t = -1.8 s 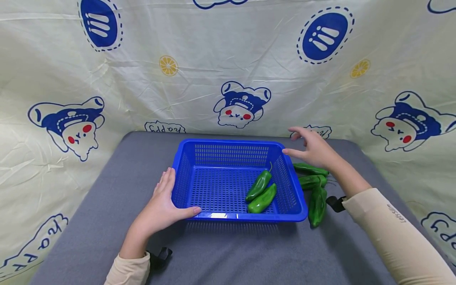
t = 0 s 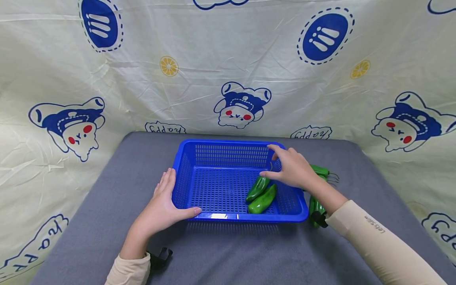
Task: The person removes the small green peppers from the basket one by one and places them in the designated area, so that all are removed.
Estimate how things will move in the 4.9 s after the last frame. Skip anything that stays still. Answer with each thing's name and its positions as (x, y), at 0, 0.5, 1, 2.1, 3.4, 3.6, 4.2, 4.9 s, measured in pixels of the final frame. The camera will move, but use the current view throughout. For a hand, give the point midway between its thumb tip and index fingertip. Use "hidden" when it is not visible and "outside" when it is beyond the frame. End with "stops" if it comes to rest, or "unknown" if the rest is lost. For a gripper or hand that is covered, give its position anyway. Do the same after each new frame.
dark green pepper: (259, 186) (259, 186) (259, 186) (255, 186) (253, 186) (253, 185) (252, 182) (252, 179)
right hand: (271, 160) (268, 166) (265, 172) (261, 178) (256, 178) (256, 178) (254, 177) (254, 173)

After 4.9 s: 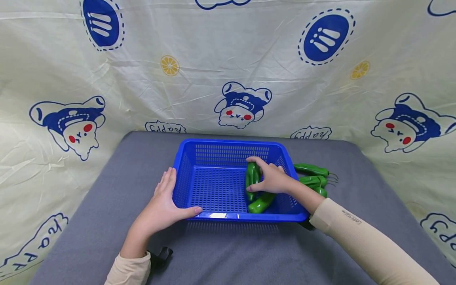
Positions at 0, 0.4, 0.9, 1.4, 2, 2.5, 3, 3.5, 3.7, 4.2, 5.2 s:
dark green pepper: (252, 179) (254, 176) (259, 172) (266, 170) (279, 168) (290, 169) (301, 169) (309, 172) (312, 173) (315, 175) (314, 188)
right hand: (254, 173) (256, 169) (261, 166) (268, 164) (282, 162) (293, 161) (303, 163) (313, 165) (317, 166) (319, 168) (317, 180)

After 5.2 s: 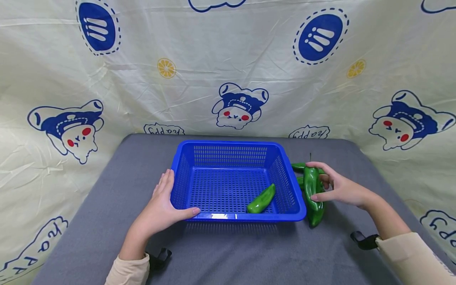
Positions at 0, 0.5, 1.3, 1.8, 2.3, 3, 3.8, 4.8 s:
dark green pepper: (311, 187) (311, 195) (307, 197) (309, 198) (311, 198) (310, 201) stops
right hand: (315, 179) (311, 186) (307, 190) (307, 192) (308, 190) (313, 179) (312, 159) (298, 150)

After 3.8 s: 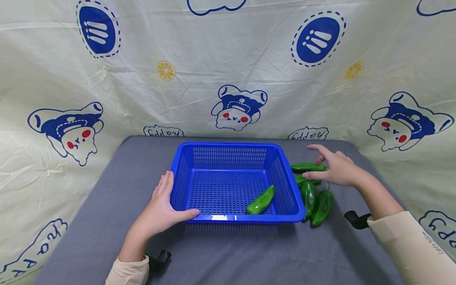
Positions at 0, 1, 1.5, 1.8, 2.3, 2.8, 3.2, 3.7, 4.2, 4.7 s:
right hand: (311, 160) (297, 151) (286, 154) (280, 159) (276, 168) (272, 176) (271, 177) (266, 184) (264, 186) (262, 188)

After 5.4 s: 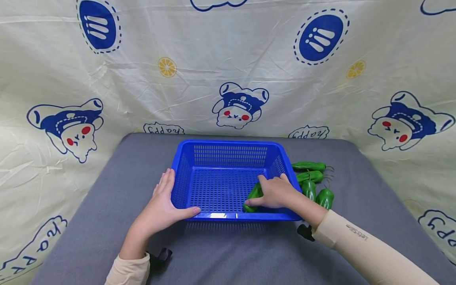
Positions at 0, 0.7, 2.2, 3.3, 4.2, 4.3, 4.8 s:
light green pepper: (254, 198) (252, 197) (252, 193) (254, 177) (274, 163) (278, 162) (298, 160)
right hand: (260, 188) (257, 188) (253, 186) (256, 172) (278, 157) (282, 156) (301, 153)

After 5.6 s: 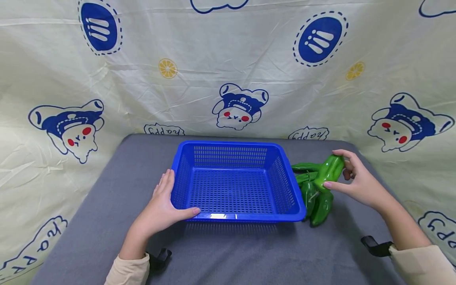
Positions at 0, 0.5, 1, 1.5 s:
light green pepper: (329, 173) (346, 186) (344, 196) (339, 203)
right hand: (335, 167) (351, 179) (349, 188) (342, 195)

